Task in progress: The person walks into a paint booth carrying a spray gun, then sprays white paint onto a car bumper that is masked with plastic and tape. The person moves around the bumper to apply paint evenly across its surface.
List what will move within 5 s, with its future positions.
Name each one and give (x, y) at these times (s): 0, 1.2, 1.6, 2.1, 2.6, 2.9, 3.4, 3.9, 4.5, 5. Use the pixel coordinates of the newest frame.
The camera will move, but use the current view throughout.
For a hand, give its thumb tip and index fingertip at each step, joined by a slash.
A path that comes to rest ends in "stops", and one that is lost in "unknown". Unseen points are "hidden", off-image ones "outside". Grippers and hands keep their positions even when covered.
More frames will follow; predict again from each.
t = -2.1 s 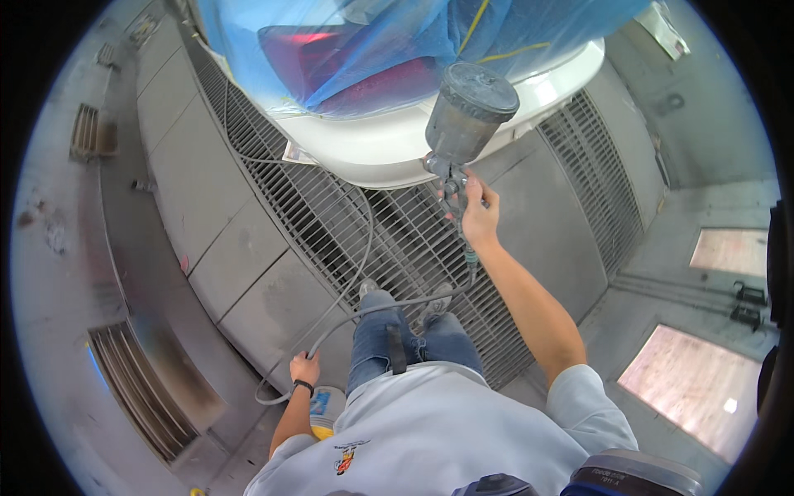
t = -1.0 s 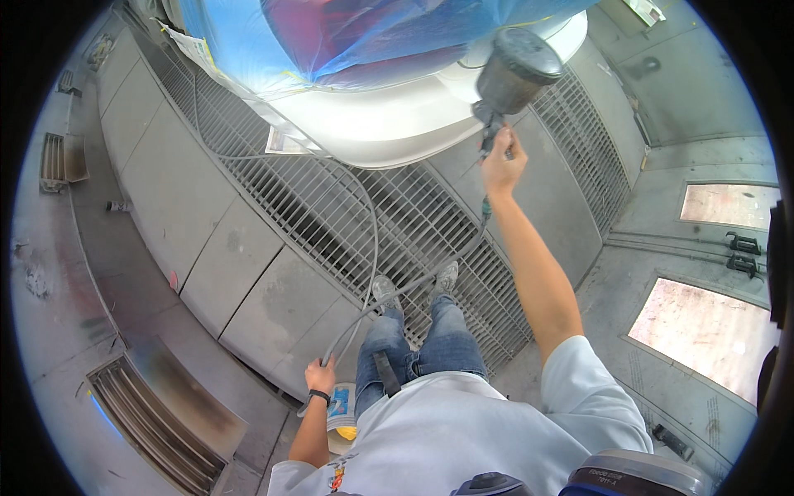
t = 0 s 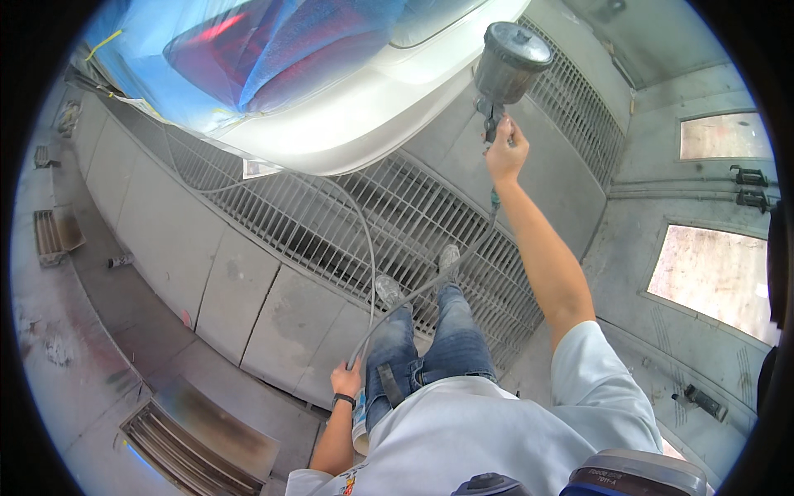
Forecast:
gray paint spray gun with cup: (500, 89) (411, 53) (405, 45) outside outside outside outside outside (450, 41) (414, 55)
gray air hose: (409, 299) (382, 330) (401, 293) (458, 198) (512, 113) (528, 84) (538, 111) (515, 156) (481, 286) (477, 270)
left hand: (358, 357)/(350, 369) (379, 387)/(382, 403) (389, 349)/(394, 366) (442, 240)/(441, 261) (517, 132)/(510, 149) (529, 113)/(522, 132) (543, 123)/(533, 140) (498, 202)/(487, 222) (444, 363)/(441, 371) (452, 343)/(448, 353)
right hand: (502, 119)/(496, 115) (432, 76)/(411, 85) (433, 63)/(417, 71) (504, 18)/(493, 22) outside outside outside outside/(527, 6) (469, 52)/(461, 76) (448, 66)/(441, 87)

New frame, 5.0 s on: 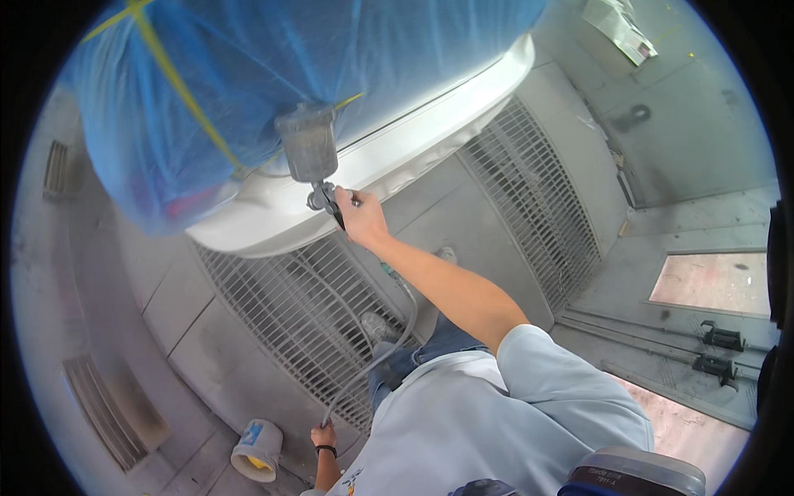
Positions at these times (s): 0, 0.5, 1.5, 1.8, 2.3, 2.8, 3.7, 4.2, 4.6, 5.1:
gray paint spray gun with cup: (315, 167) (480, 93) (503, 82) (444, 118) (332, 181) (487, 105) (529, 172) (226, 233) (376, 180) (531, 118)
gray air hose: (376, 362) (473, 289) (463, 295) (442, 346) (408, 364) (472, 312) (385, 344) (324, 361) (379, 345) (425, 283)
left hand: (328, 417)/(325, 423) (402, 332)/(390, 336) (408, 339)/(396, 343) (358, 394)/(348, 391) (349, 417)/(341, 417) (405, 355)/(395, 355) (325, 367)/(312, 375) (276, 397)/(269, 406) (323, 378)/(314, 385) (357, 315)/(347, 314)
right hand: (340, 186)/(340, 202) (497, 111)/(496, 129) (516, 99)/(516, 114) (451, 138)/(452, 161) (359, 192)/(363, 209) (506, 120)/(505, 135) (523, 198)/(511, 199) (257, 261)/(260, 253) (393, 205)/(392, 205) (529, 139)/(518, 145)

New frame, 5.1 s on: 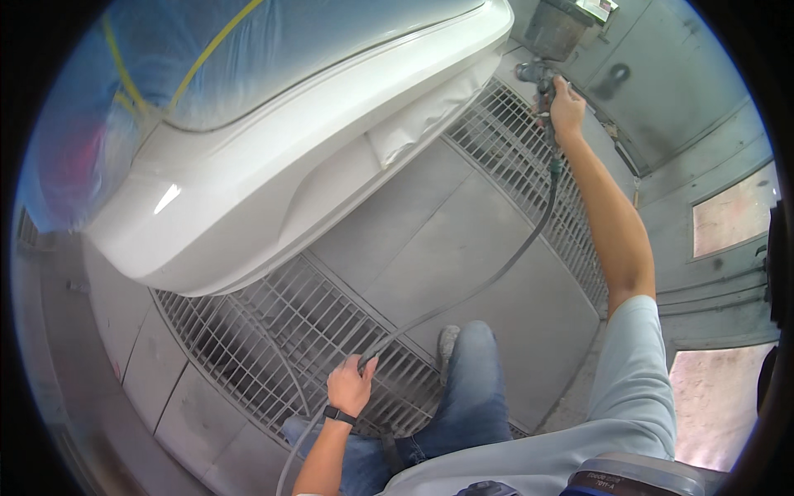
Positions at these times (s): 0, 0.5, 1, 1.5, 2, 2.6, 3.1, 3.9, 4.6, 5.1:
gray paint spray gun with cup: (547, 52) (398, 118) (107, 293) (413, 113) (531, 88) (160, 276) (317, 186) (466, 149) (182, 305) (463, 159)
gray air hose: (459, 301) (367, 353) (304, 362) (356, 346) (367, 326) (318, 388) (347, 375) (356, 365) (323, 391) (372, 372)
left hand: (373, 363)/(358, 364) (289, 380)/(281, 380) (267, 394)/(259, 395) (297, 380)/(287, 377) (307, 385)/(296, 381) (281, 412)/(271, 408) (295, 402)/(286, 397) (294, 402)/(284, 396) (283, 417)/(272, 411) (312, 401)/(304, 394)
right hand: (553, 77)/(540, 91) (415, 168)/(400, 180) (153, 317)/(159, 294) (428, 147)/(407, 157) (513, 108)/(492, 115) (207, 320)/(215, 290) (339, 221)/(331, 226) (459, 179)/(442, 181) (236, 322)/(232, 312) (460, 186)/(444, 193)

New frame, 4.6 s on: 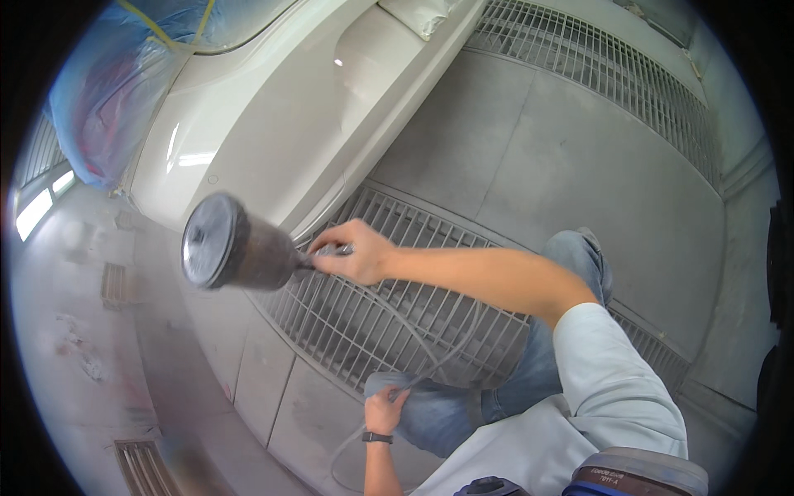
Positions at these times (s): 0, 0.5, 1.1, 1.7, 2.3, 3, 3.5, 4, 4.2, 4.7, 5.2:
gray paint spray gun with cup: (258, 254) (494, 39) (360, 188) (466, 71) (512, 38) (332, 306) (493, 115) (536, 33) (476, 103) (371, 304) (282, 317)
gray air hose: (453, 352) (502, 311) (441, 364) (493, 317) (503, 281) (451, 336) (494, 304) (494, 245) (456, 325) (445, 374) (427, 348)
left hand: (409, 392)/(396, 388) (440, 362)/(430, 357) (394, 380)/(382, 371) (448, 344)/(439, 339) (449, 334)/(440, 329) (422, 379)/(413, 375) (455, 334)/(447, 328) (458, 312)/(447, 309) (416, 359)/(406, 354) (426, 386)/(420, 380) (402, 374)/(397, 372)
right hand: (321, 258)/(319, 255) (507, 63)/(498, 79) (386, 243)/(389, 225) (486, 93)/(481, 107) (508, 60)/(505, 71) (375, 287)/(360, 267) (495, 147)/(492, 143) (528, 51)/(518, 58) (475, 138)/(469, 142) (413, 298)/(389, 275) (331, 300)/(311, 288)

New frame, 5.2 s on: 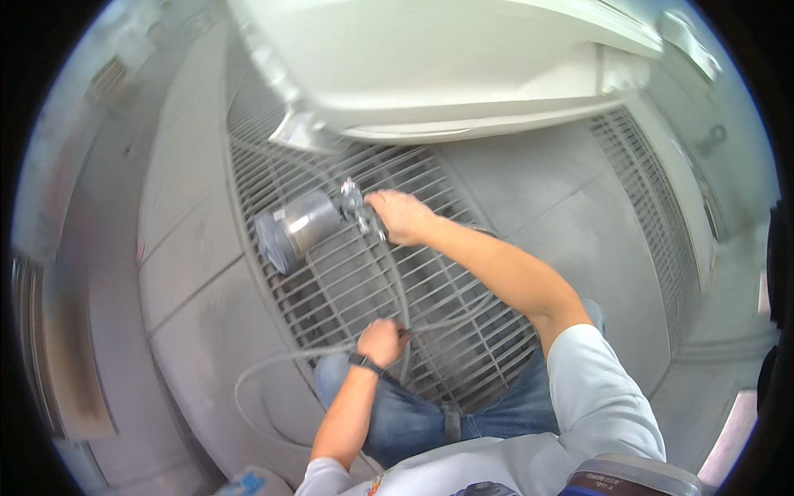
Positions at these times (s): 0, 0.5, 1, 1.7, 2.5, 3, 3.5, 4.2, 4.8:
gray paint spray gun with cup: (319, 218) (584, 187) (715, 154) (695, 57) (640, 18) (637, 10) (647, 27) (650, 29) (652, 40)
gray air hose: (444, 324) (505, 334) (576, 289) (637, 218) (668, 138) (661, 122) (668, 169) (670, 150) (670, 183)
left hand: (407, 340)/(400, 336) (453, 337)/(437, 332) (493, 292)/(456, 299) (607, 247)/(588, 273) (693, 160)/(692, 174) (696, 158)/(698, 173) (696, 201)/(696, 217) (690, 182)/(688, 196) (677, 215)/(673, 224)
right hand: (384, 227)/(370, 204) (603, 219)/(610, 194) (713, 166)/(707, 166) (710, 71)/(694, 67) (654, 26)/(642, 28) (648, 21)/(638, 22) (663, 35)/(651, 40) (660, 38)/(652, 44) (666, 48)/(653, 53)

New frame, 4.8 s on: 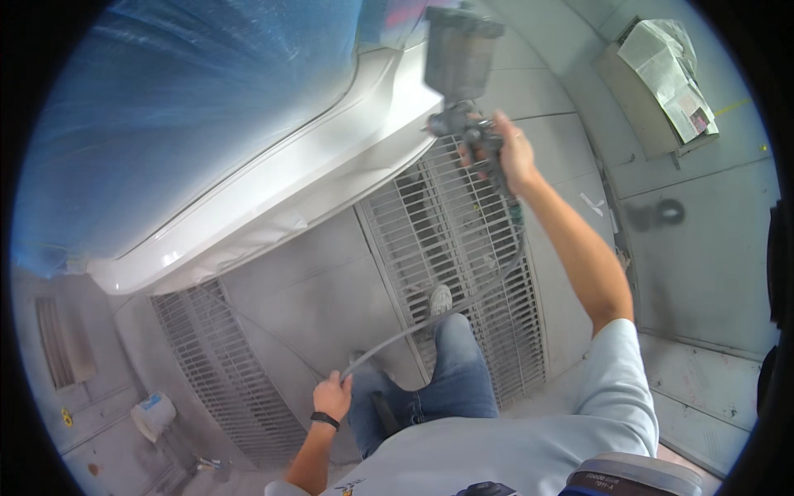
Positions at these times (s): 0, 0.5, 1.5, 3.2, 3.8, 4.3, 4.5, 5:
gray paint spray gun with cup: (462, 94) (554, 54) (180, 305) (202, 289) (533, 114) (510, 115) (461, 169) (196, 283)
gray air hose: (422, 325) (423, 256) (361, 290) (333, 303) (417, 270) (393, 275) (374, 288) (317, 313)
left hand: (349, 377)/(338, 382) (362, 305)/(352, 304) (320, 324)/(313, 328) (308, 336)/(304, 342) (364, 309)/(355, 312) (340, 321)/(334, 323) (321, 327)/(315, 330) (299, 342)/(296, 346)
right hand: (497, 108)/(466, 119) (553, 68)/(546, 78) (167, 311)/(202, 287) (247, 292)/(243, 267) (544, 138)/(514, 135) (503, 131)/(490, 136) (442, 199)/(438, 185) (237, 302)/(230, 280)

